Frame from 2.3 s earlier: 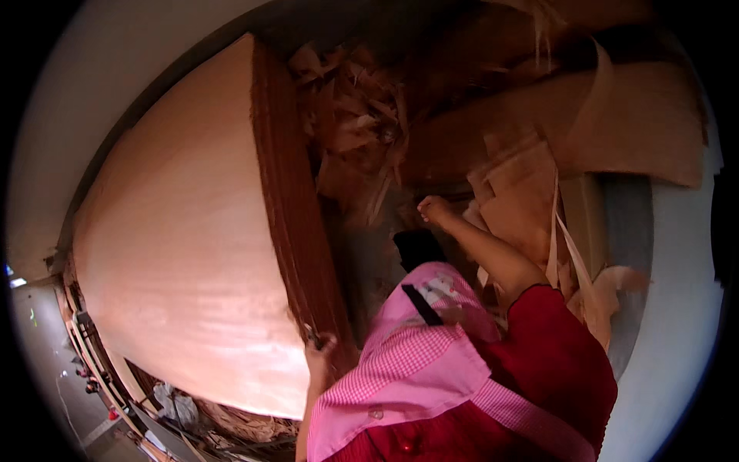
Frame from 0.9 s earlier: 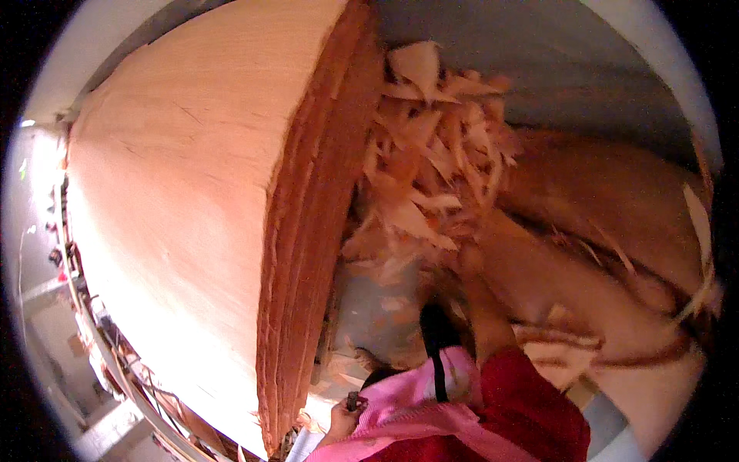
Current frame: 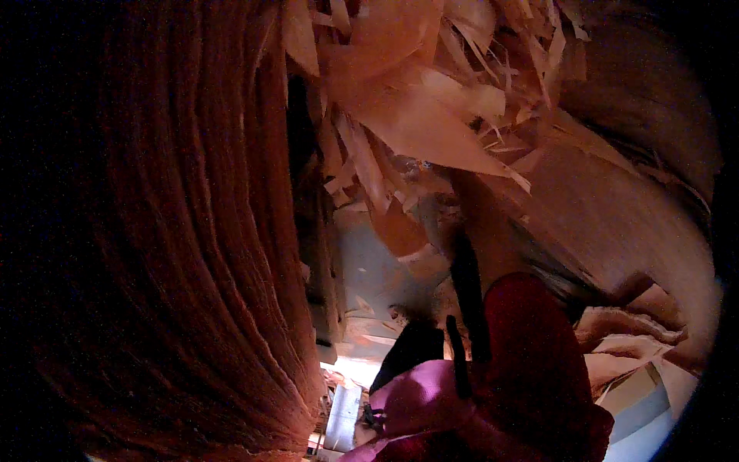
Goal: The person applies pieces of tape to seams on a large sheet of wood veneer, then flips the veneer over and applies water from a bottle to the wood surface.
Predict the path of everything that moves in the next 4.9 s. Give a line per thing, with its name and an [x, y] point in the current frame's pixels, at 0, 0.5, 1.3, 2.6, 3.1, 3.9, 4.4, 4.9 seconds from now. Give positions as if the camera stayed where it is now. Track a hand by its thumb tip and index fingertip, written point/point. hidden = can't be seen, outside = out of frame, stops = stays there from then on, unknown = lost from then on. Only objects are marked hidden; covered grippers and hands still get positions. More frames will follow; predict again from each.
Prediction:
clear plastic bottle with orange cap and label: [413, 169] [502, 342] outside [156, 435] [134, 393] [116, 354] [111, 345] [116, 345]
black utility knife: [368, 416] [374, 455] outside [197, 409] [136, 364] [59, 255] stops
left hand: [385, 412]/[384, 407] [392, 451]/[387, 440] outside [196, 413]/[196, 410] [134, 372]/[135, 368] [65, 273]/[60, 269] [81, 289]/[73, 281] [83, 289]/[74, 278]
right hand: [441, 173]/[446, 156] [504, 363]/[504, 328] outside [146, 437]/[150, 431] [130, 399]/[130, 386] [116, 360]/[120, 350] [109, 350]/[113, 339] [114, 350]/[117, 340]

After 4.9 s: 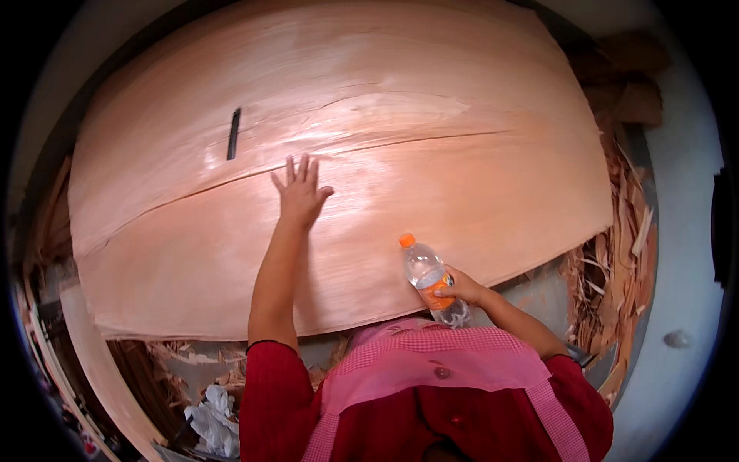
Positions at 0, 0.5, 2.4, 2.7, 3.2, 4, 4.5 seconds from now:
clear plastic bottle with orange cap and label: [434, 283] [447, 270] [292, 253] [295, 252] [265, 272] [126, 319] [174, 321]
left hand: [332, 189]/[315, 161] [352, 211]/[334, 180] [230, 230]/[223, 198] [221, 230]/[211, 200] [190, 230]/[177, 207] [169, 281]/[163, 265] [155, 248]/[143, 221]
right hand: [434, 295]/[430, 273] [452, 272]/[445, 258] [290, 250]/[296, 241] [293, 248]/[298, 240] [263, 257]/[261, 261] [118, 304]/[124, 312] [169, 320]/[177, 313]

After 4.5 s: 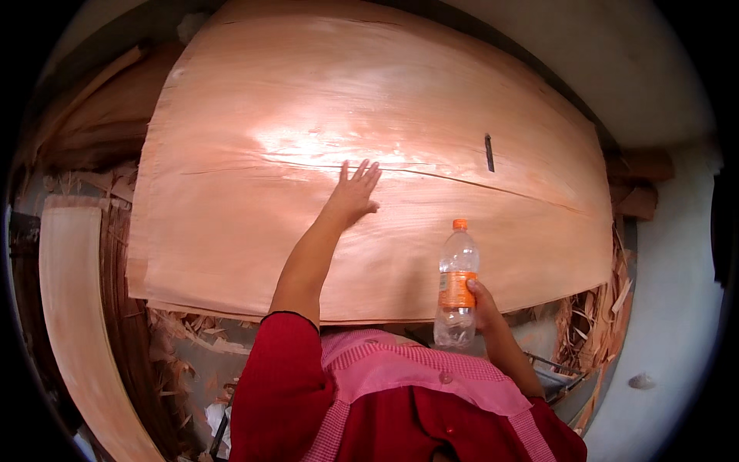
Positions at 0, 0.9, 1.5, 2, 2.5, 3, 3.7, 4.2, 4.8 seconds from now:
clear plastic bottle with orange cap and label: [457, 285] [426, 283] [472, 221] [473, 231] [501, 215] [475, 202] [458, 200] [455, 203] [321, 198]
left hand: [379, 207]/[382, 172] [411, 219]/[414, 183] [408, 218]/[418, 192] [483, 211]/[495, 193] [458, 208]/[464, 180] [412, 208]/[411, 176] [352, 199]/[343, 167] unknown
right hand: [469, 281]/[451, 279] [427, 284]/[428, 275] [479, 219]/[473, 212] [478, 234]/[472, 226] [503, 217]/[502, 207] [483, 199]/[475, 194] [465, 197]/[461, 192] [458, 202]/[458, 195] [309, 175]/[303, 191]

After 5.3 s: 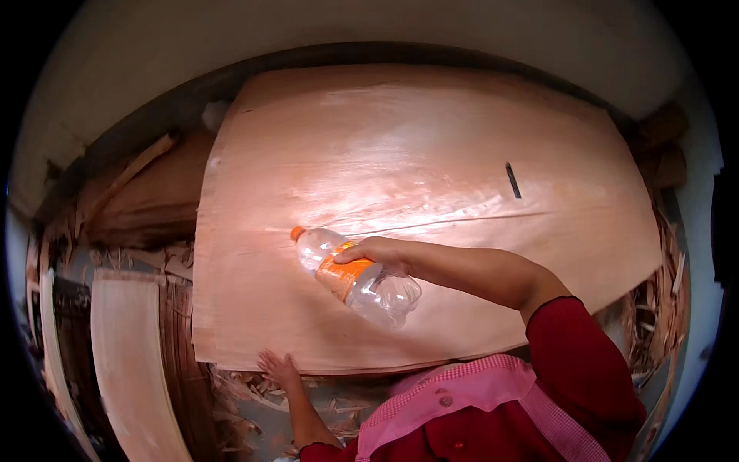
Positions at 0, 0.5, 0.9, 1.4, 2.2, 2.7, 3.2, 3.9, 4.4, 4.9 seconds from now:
clear plastic bottle with orange cap and label: [351, 275] [519, 216] [606, 265] [574, 276] [553, 261] [551, 262] [550, 262] [559, 266] [564, 277] [565, 274]
left hand: [289, 355]/[265, 350] [405, 332]/[391, 312] [501, 275]/[498, 252] [527, 260]/[520, 236] [493, 243]/[487, 218] [492, 242]/[482, 216] [465, 230]/[442, 215] [546, 234]/[546, 212] [571, 238]/[573, 218] [495, 185]/[485, 176]
right hand: [337, 246]/[337, 250] [529, 195]/[506, 202] [610, 266]/[605, 257] [580, 278]/[574, 270] [560, 258]/[550, 256] [558, 261]/[548, 256] [557, 262]/[548, 257] [563, 267]/[555, 261] [569, 277]/[561, 272] [568, 276]/[561, 269]

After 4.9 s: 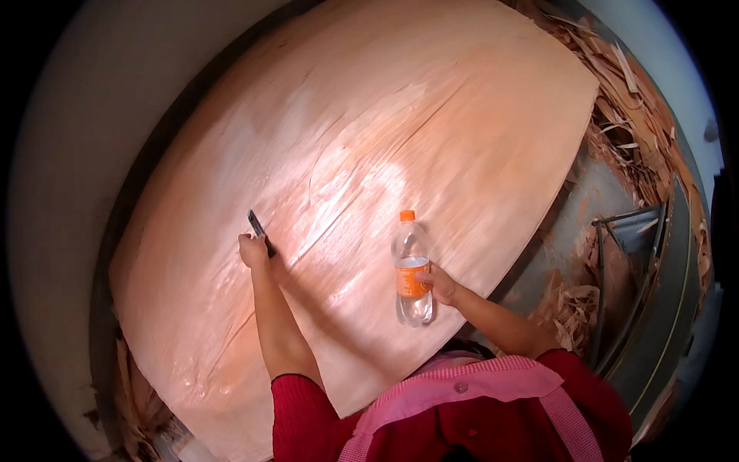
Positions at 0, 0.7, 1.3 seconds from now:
clear plastic bottle with orange cap and label: [412, 271] [522, 223] [578, 191]
black utility knife: [261, 233] [392, 167] [426, 143]
left hand: [265, 234]/[250, 235] [380, 185]/[379, 171] [416, 153]/[407, 139]
right hand: [414, 276]/[405, 264] [534, 227]/[511, 220] [589, 193]/[571, 188]

